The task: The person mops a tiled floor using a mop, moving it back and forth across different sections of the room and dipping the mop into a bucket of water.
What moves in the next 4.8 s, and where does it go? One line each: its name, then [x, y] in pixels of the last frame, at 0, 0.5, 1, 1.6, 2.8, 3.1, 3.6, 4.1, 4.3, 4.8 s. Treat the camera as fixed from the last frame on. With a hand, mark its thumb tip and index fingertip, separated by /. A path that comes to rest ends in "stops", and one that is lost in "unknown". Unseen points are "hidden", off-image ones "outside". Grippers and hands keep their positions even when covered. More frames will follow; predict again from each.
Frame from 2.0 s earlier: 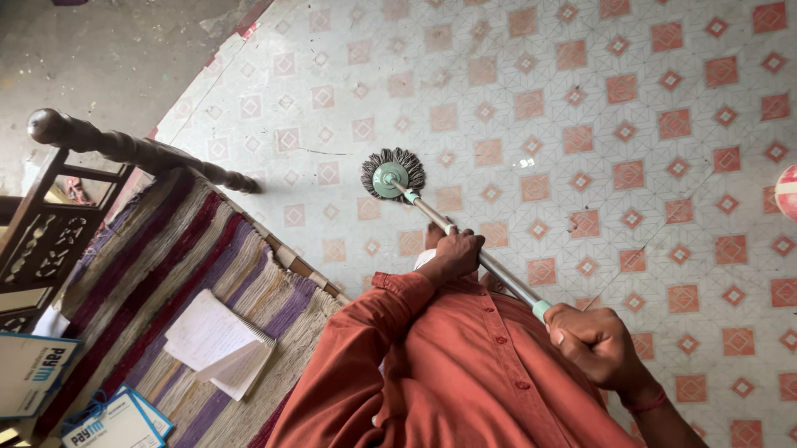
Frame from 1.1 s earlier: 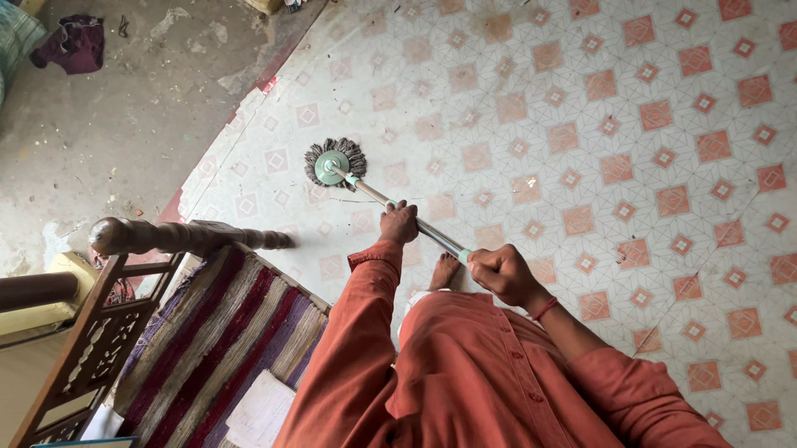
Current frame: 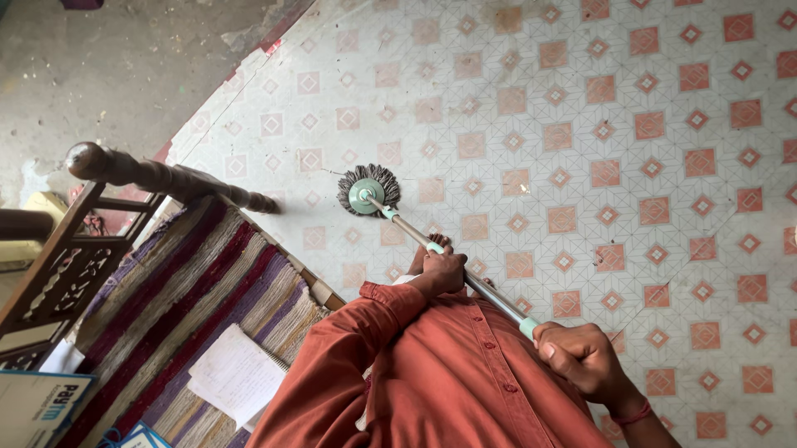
spin mop with green head and steel handle: [413, 231] [344, 183] [304, 160] [376, 239] [276, 185] [280, 187] [366, 227] [372, 219] [346, 199] [293, 159]
left hand: [459, 277]/[461, 264] [393, 214]/[394, 204] [351, 188]/[354, 182] [432, 262]/[431, 251] [323, 215]/[325, 211] [329, 217]/[331, 209] [419, 270]/[422, 250] [418, 266]/[426, 233] [400, 240]/[396, 233] [334, 196]/[338, 190]
right hand: [548, 346]/[574, 367] [436, 257]/[454, 270] [374, 216]/[404, 228] [504, 319]/[542, 340] [336, 263]/[363, 264] [352, 257]/[380, 260] [474, 335]/[507, 344] [479, 330]/[512, 340] [438, 294]/[469, 301] [351, 235]/[378, 237]

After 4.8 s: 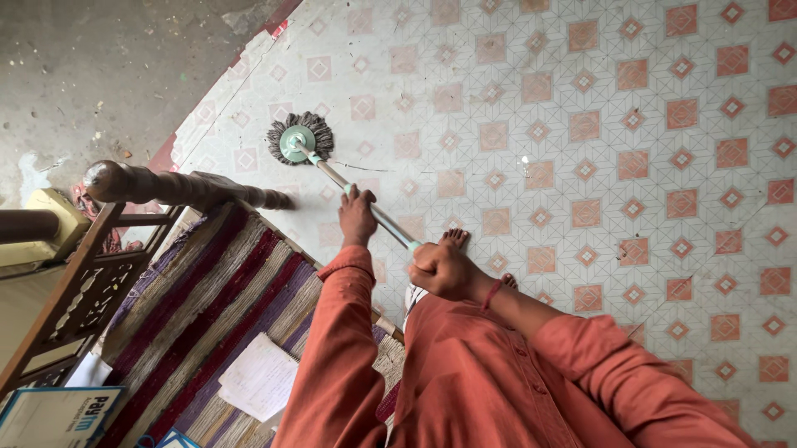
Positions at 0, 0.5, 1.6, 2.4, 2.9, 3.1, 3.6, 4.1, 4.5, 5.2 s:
spin mop with green head and steel handle: [335, 177] [365, 186] [413, 174] [450, 173] [612, 244] [644, 250] [597, 164] [599, 119] [691, 171] outside
left hand: [368, 207]/[373, 200] [402, 225]/[405, 216] [443, 216]/[444, 216] [465, 207]/[468, 200] [600, 279]/[602, 271] [624, 285]/[620, 274] [574, 207]/[578, 201] [577, 168]/[577, 162] [646, 212]/[648, 207] outside
right hand: [412, 271]/[442, 275] [457, 302]/[492, 308] [510, 297]/[540, 313] [549, 284]/[579, 294] [790, 416]/outside outside [751, 283]/[785, 296] [748, 217]/[788, 225] outside outside

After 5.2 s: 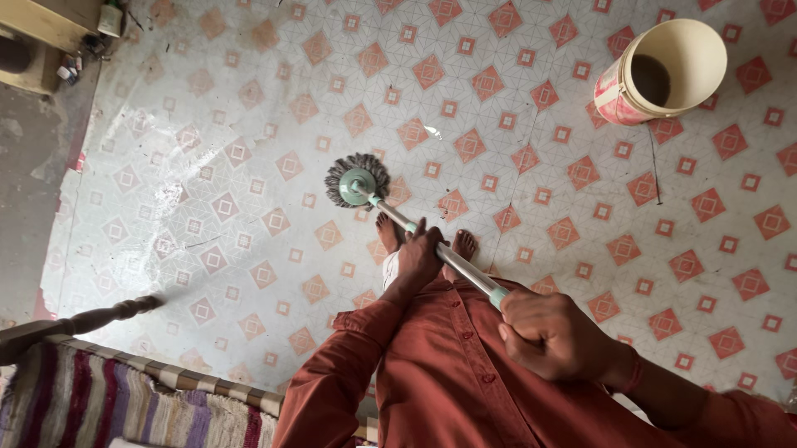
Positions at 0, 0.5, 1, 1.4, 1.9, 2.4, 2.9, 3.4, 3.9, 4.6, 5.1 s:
spin mop with green head and steel handle: [395, 214] [336, 178] [258, 128] [297, 158] [368, 202] [325, 155] [224, 71] [211, 40] outside outside outside
left hand: [441, 249]/[438, 243] [395, 214]/[387, 187] [315, 171]/[314, 161] [367, 190]/[359, 186] [431, 231]/[428, 221] [391, 192]/[387, 184] [301, 117]/[296, 114] [286, 91]/[286, 88] [381, 45]/[378, 42] outside outside
right hand: [502, 330]/[546, 344] [430, 280]/[463, 280] [312, 200]/[343, 199] [375, 240]/[403, 237] [487, 298]/[515, 309] [420, 229]/[452, 231] [268, 98]/[294, 112] [260, 54]/[286, 67] outside outside outside

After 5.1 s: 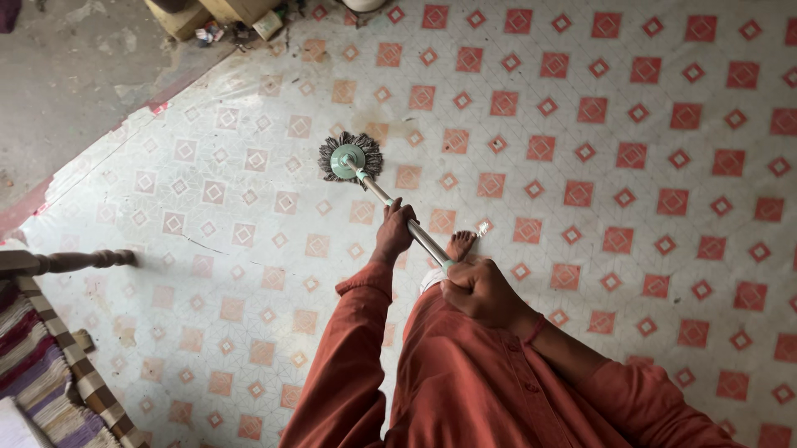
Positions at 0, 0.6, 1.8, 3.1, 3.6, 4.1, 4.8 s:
spin mop with green head and steel handle: [377, 190] [410, 163] [503, 98] [478, 7] [495, 12] outside outside
left hand: [414, 222]/[412, 219] [448, 191]/[448, 186] [535, 136]/[532, 129] [525, 57]/[519, 54] [537, 67]/[534, 60] [423, 31]/[421, 29] outside
right hand: [445, 284]/[475, 294] [522, 213]/[555, 221] [670, 135]/[702, 137] outside outside outside outside

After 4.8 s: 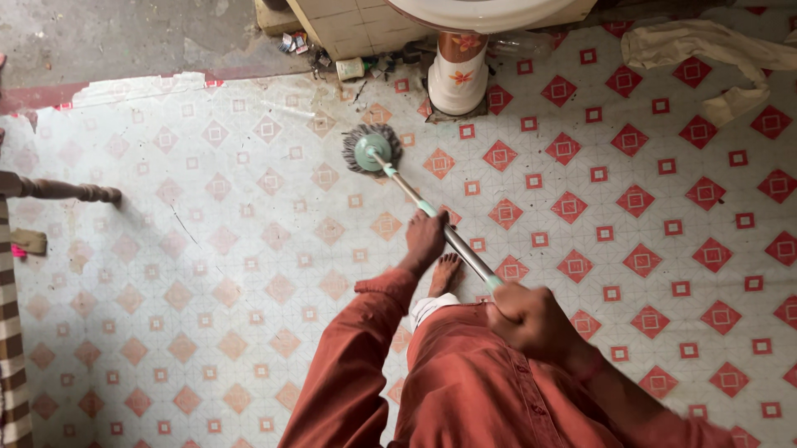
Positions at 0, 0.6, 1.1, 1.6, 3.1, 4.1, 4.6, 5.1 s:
spin mop with green head and steel handle: [408, 190] [487, 232] [444, 155] [432, 134] [457, 140] [516, 276] [483, 217] [404, 121]
left hand: [451, 225]/[444, 222] [526, 282]/[522, 275] [470, 202]/[471, 198] [458, 182]/[459, 178] [478, 189]/[480, 185] [552, 311]/[550, 300] [510, 254]/[511, 248] [454, 161]/[446, 157]
right hand: [492, 308]/[522, 318] [618, 405]/[648, 432] [516, 275]/[539, 287] [496, 240]/[519, 256] [520, 251]/[544, 269] [660, 444]/outside [595, 349]/[632, 366] [496, 193]/[528, 205]

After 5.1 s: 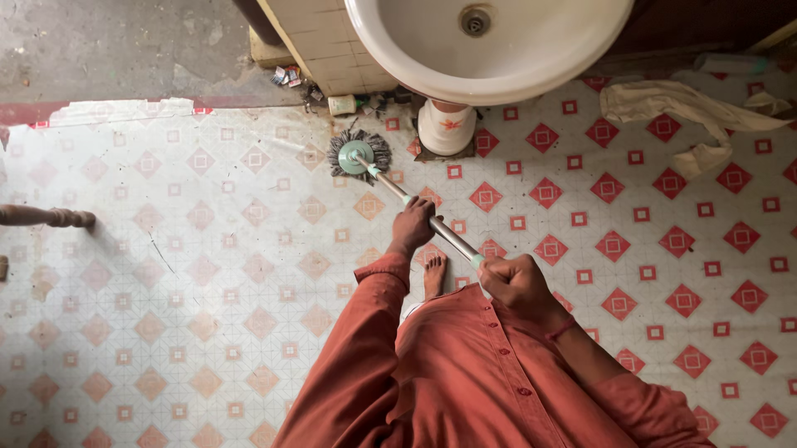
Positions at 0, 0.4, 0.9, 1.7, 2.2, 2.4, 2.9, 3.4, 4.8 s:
spin mop with green head and steel handle: [392, 187] [357, 160] [404, 178] [425, 198] [342, 164] [305, 151] [249, 138] [287, 156] [220, 142]
left hand: [440, 218]/[432, 214] [399, 193]/[399, 188] [465, 206]/[449, 205] [492, 218]/[475, 216] [419, 182]/[405, 181] [382, 168]/[369, 167] [326, 167]/[315, 164] [359, 182]/[355, 169] [288, 172]/[290, 165]
right hand: [482, 275]/[512, 289] [447, 235]/[471, 243] [524, 252]/[552, 255] [572, 263]/[609, 261] [460, 206]/[493, 209] [405, 185]/[435, 187] [314, 190]/[339, 189] [379, 205]/[406, 205] [279, 188]/[306, 187]

